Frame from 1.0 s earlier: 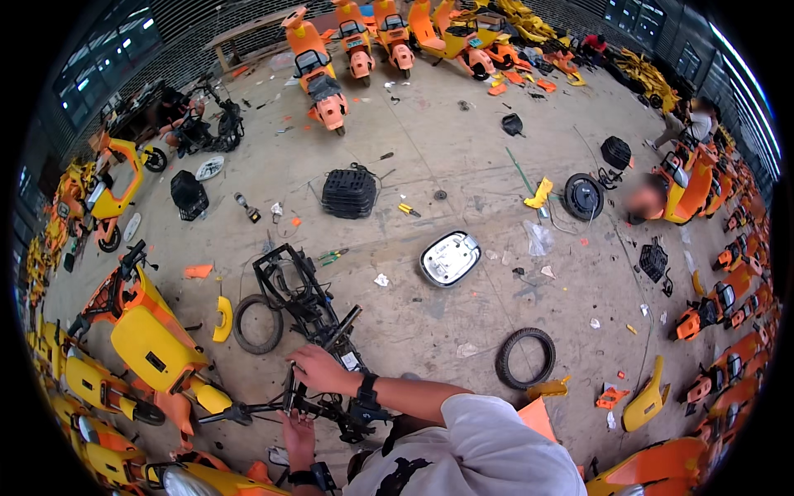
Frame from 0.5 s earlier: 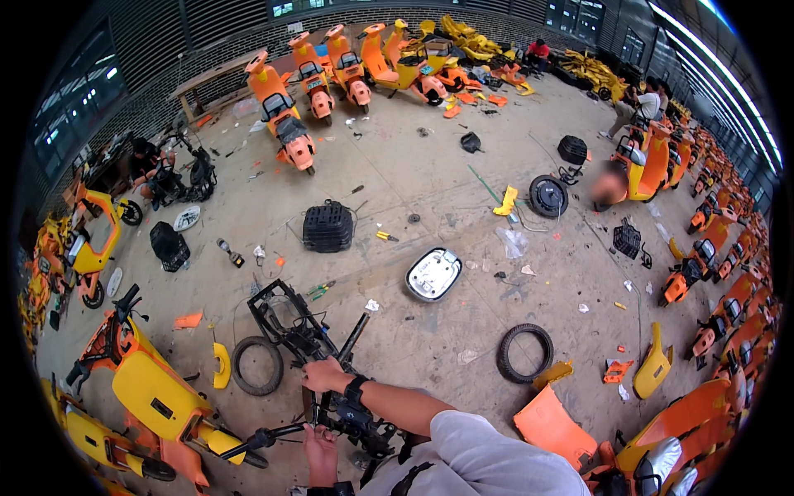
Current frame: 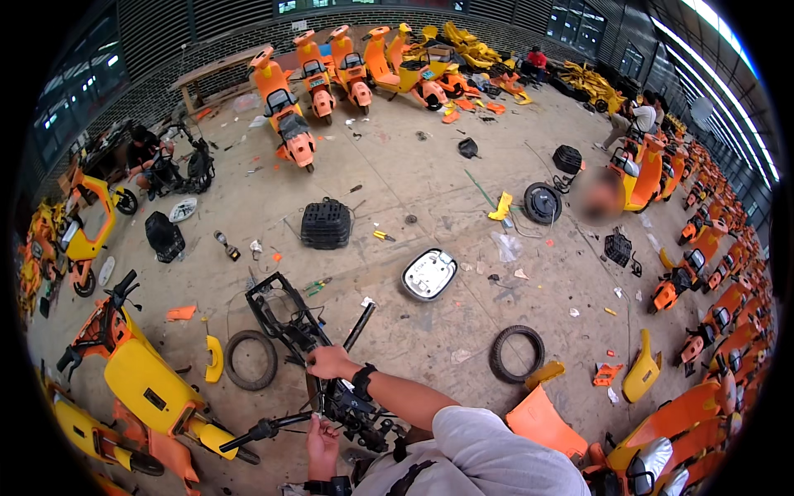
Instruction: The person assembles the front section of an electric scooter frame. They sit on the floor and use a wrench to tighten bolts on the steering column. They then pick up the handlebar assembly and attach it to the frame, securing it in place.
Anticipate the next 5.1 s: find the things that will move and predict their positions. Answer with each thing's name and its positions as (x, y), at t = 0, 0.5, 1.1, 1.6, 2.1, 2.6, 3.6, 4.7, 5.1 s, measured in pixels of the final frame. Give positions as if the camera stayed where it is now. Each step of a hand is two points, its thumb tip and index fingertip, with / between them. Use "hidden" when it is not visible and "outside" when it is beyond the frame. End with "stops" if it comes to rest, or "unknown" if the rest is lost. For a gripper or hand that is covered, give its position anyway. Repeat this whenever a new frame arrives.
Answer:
black handlebar assembly: (323, 407) (323, 407) (324, 406) (322, 405) (322, 405) (322, 405) (325, 408) (326, 390) (322, 396)
black oval display panel: (315, 389) (315, 389) (315, 389) (311, 378) (308, 373) (294, 367) (317, 411) (327, 401) (321, 401)
left hand: (311, 417)/(319, 420) (313, 418)/(317, 422) (316, 418)/(318, 421) (316, 418)/(318, 422) (329, 418)/(331, 416) (309, 380)/(283, 360) (319, 426)/(305, 400) (321, 419)/(307, 398) (323, 419)/(306, 399)
right hand: (311, 370)/(312, 364) (311, 368)/(313, 364) (311, 368)/(312, 362) (309, 358)/(310, 351) (314, 349)/(316, 341) (309, 346)/(313, 339) (353, 401)/(347, 390) (359, 392)/(352, 380) (405, 351)/(390, 351)

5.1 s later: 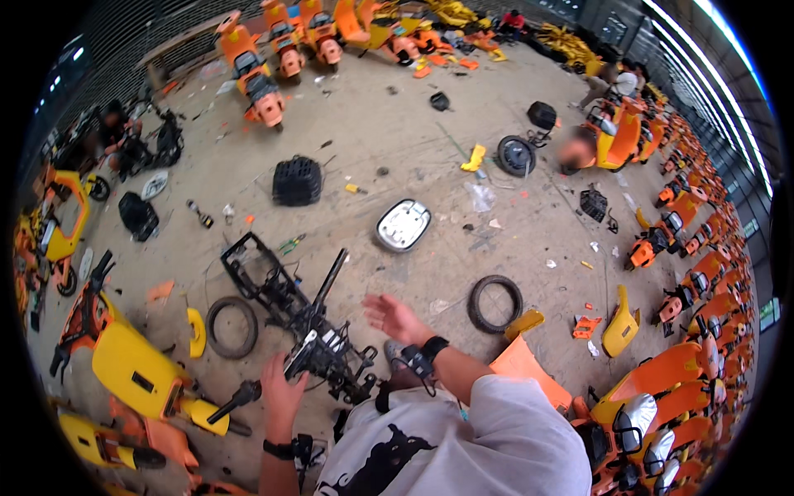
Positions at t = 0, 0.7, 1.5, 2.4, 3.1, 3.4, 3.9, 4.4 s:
left hand: (304, 376)/(285, 355) (305, 388)/(284, 368) (300, 395)/(281, 376) (297, 393)/(279, 370) (306, 381)/(287, 358) (293, 383)/(272, 360) (305, 374)/(286, 359) (361, 308)/(361, 308)
right hand: (382, 297)/(367, 298) (356, 298)/(352, 294) (345, 333)/(332, 306) (405, 339)/(405, 329) (506, 402)/(504, 403) (503, 384)/(501, 383) (530, 373)/(526, 375) (531, 329)/(526, 330)

